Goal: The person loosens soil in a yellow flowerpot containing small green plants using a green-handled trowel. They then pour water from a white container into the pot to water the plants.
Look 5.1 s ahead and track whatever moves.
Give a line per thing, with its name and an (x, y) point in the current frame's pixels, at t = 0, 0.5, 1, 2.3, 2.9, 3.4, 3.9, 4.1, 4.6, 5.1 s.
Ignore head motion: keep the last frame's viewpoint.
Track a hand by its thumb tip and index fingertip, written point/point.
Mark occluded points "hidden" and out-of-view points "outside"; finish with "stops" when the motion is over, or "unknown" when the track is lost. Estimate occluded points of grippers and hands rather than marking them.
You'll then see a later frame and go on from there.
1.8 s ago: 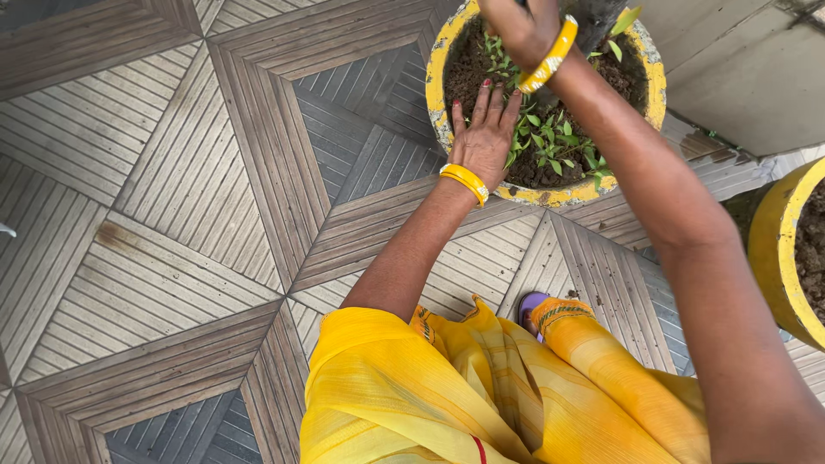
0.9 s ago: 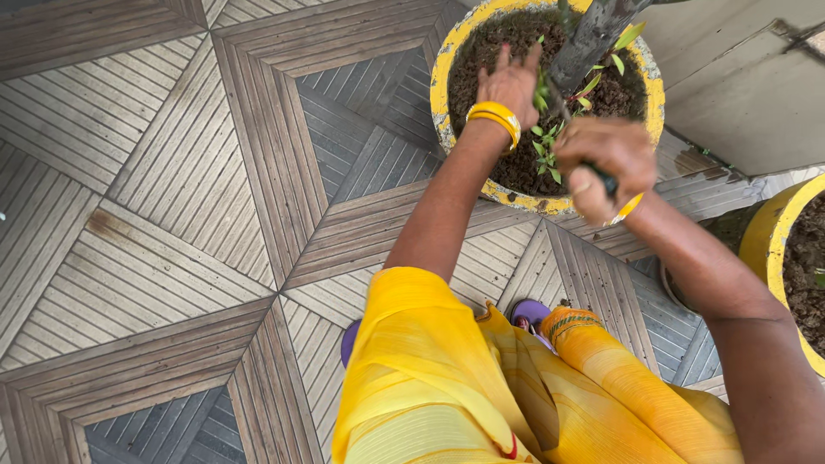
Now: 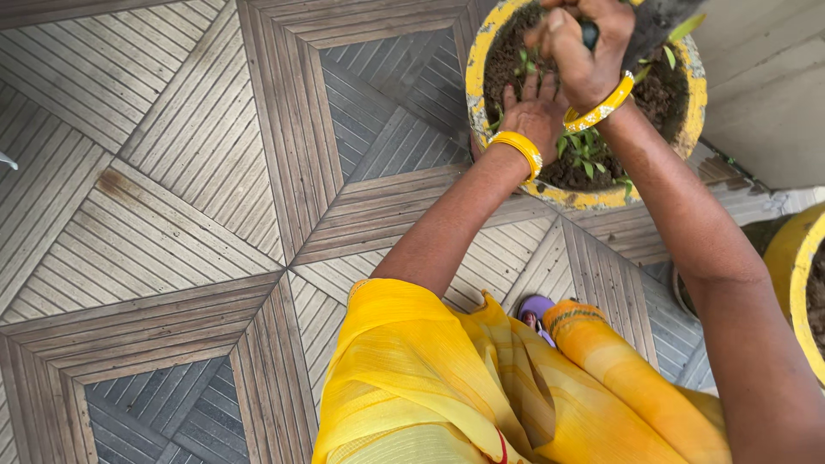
green-handled digging tool: (585, 35) (617, 77) (606, 65) (609, 70) (638, 86) (619, 113) (602, 99) (601, 93) (593, 95) (586, 106)
left hand: (545, 142)/(565, 80) (536, 147)/(559, 86) (530, 138)/(552, 99) (525, 149)/(544, 109) (526, 129)/(551, 62) (521, 108)/(541, 71) (513, 138)/(539, 96) (506, 146)/(536, 100) stops
right hand: (562, 11)/(549, 17) (617, 44)/(613, 47) (617, 35)/(609, 40) (596, 51)/(585, 60) (654, 80)/(642, 86) (638, 128)/(632, 132) (617, 93)/(609, 102) (613, 92)/(599, 89) (621, 109)/(613, 100) (594, 128)/(600, 107)

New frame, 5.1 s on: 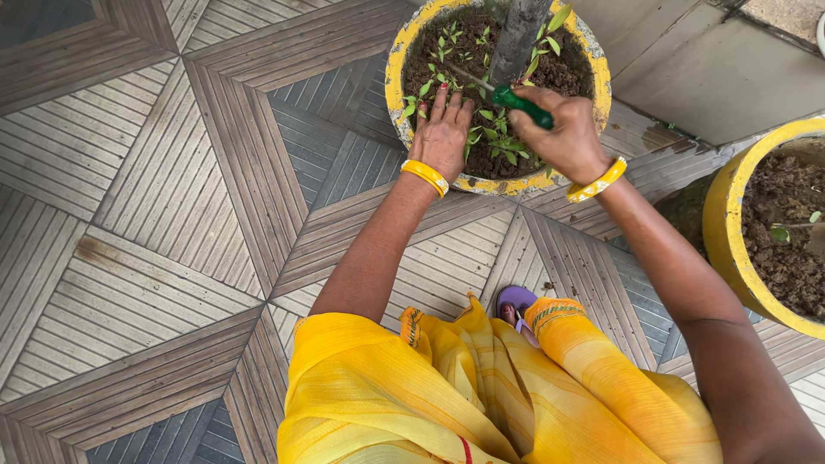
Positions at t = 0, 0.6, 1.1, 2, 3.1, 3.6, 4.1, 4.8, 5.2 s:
green-handled digging tool: (503, 95) (505, 96) (520, 98) (501, 92) (508, 80) (509, 98) (511, 109) (501, 107) (514, 117)
right hand: (515, 114)/(516, 93) (519, 112)/(514, 97) (536, 113)/(532, 99) (517, 106)/(514, 95) (526, 91)/(523, 79) (520, 116)/(523, 106) (522, 127)/(523, 117) (504, 141)/(510, 123) (528, 134)/(528, 123)

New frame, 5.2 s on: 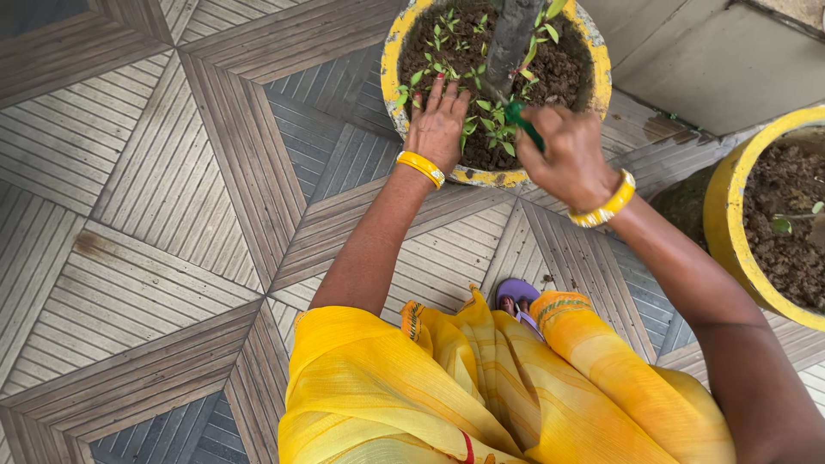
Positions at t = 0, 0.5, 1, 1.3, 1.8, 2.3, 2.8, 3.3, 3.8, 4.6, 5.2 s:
green-handled digging tool: (511, 110) (501, 109) (509, 106) (512, 99) (521, 111) (507, 112) (507, 109) (526, 126) (506, 117) (500, 103) (486, 100)
left hand: (446, 135)/(464, 91) (444, 136)/(462, 93) (442, 134)/(462, 93) (442, 137)/(460, 94) (442, 134)/(461, 93) (441, 135)/(458, 92) (440, 135)/(455, 92) (437, 141)/(443, 91) (436, 135)/(445, 104) (444, 131)/(455, 99) (440, 133)/(454, 91)
right hand: (525, 127)/(525, 115) (516, 126)/(521, 123) (525, 122)/(530, 118) (528, 112)/(531, 119) (532, 130)/(538, 124) (517, 134)/(521, 121) (518, 125)/(521, 117) (541, 151)/(547, 136) (519, 137)/(526, 136) (515, 122)/(519, 114) (501, 114)/(503, 110)

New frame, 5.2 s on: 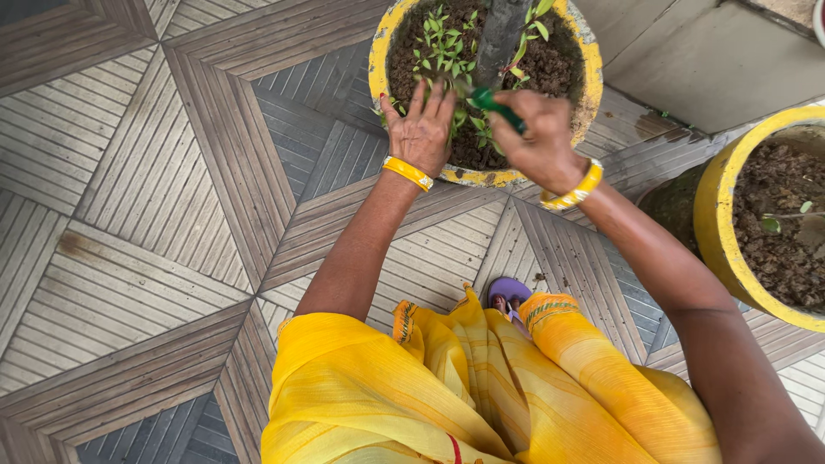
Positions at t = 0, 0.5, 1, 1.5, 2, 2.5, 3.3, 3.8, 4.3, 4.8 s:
green-handled digging tool: (481, 97) (528, 137) (528, 121) (493, 145) (476, 137) (479, 132) (500, 144) (495, 127) (504, 134) (491, 123)
left hand: (436, 128)/(449, 86) (437, 112)/(435, 54) (432, 117)/(430, 70) (429, 122)/(415, 76) (429, 119)/(416, 73) (428, 121)/(413, 70) (428, 120)/(420, 70) (420, 112)/(441, 80) (426, 123)/(449, 82) (433, 125)/(423, 68)
right hand: (496, 111)/(498, 106) (551, 157)/(555, 146) (552, 137)/(554, 135) (511, 167)/(517, 155) (491, 161)/(495, 149) (496, 150)/(503, 150) (515, 167)/(522, 155) (507, 141)/(514, 150) (523, 148)/(526, 145) (509, 140)/(515, 141)

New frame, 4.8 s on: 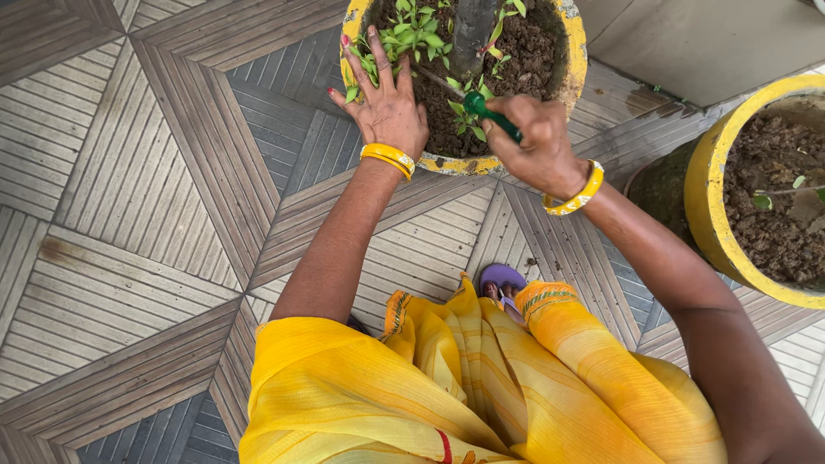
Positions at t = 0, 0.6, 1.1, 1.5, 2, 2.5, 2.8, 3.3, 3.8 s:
green-handled digging tool: (472, 102) (472, 109) (477, 117) (469, 124) (464, 117) (475, 123) (474, 134) (458, 133) (430, 108)
left hand: (417, 110)/(402, 53) (415, 108)/(403, 59) (397, 98)/(408, 43) (381, 97)/(386, 31) (379, 101)/(387, 34) (377, 102)/(383, 33) (377, 98)/(379, 23) (374, 106)/(343, 45) (383, 118)/(326, 81)
right hand: (491, 118)/(497, 118) (490, 125)/(493, 121) (494, 134)/(496, 129) (487, 144)/(491, 134) (483, 135)/(496, 136) (494, 136)/(502, 136) (497, 149)/(512, 152) (481, 142)/(493, 147) (440, 109)/(449, 102)

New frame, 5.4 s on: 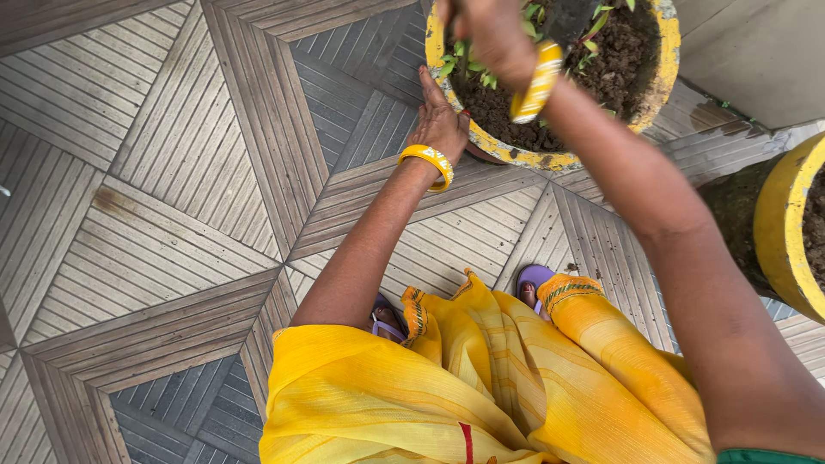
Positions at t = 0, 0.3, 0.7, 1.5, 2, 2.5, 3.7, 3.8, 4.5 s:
green-handled digging tool: (454, 10) (468, 23) (488, 20) (505, 22) (510, 6) (506, 12) (530, 71) (516, 67) (510, 50)
right hand: outside/(439, 22) outside/(458, 27) outside/(474, 18) outside/(498, 20) outside/(497, 0) outside (528, 17)/(525, 50) (516, 18)/(510, 50) outside/(503, 29)

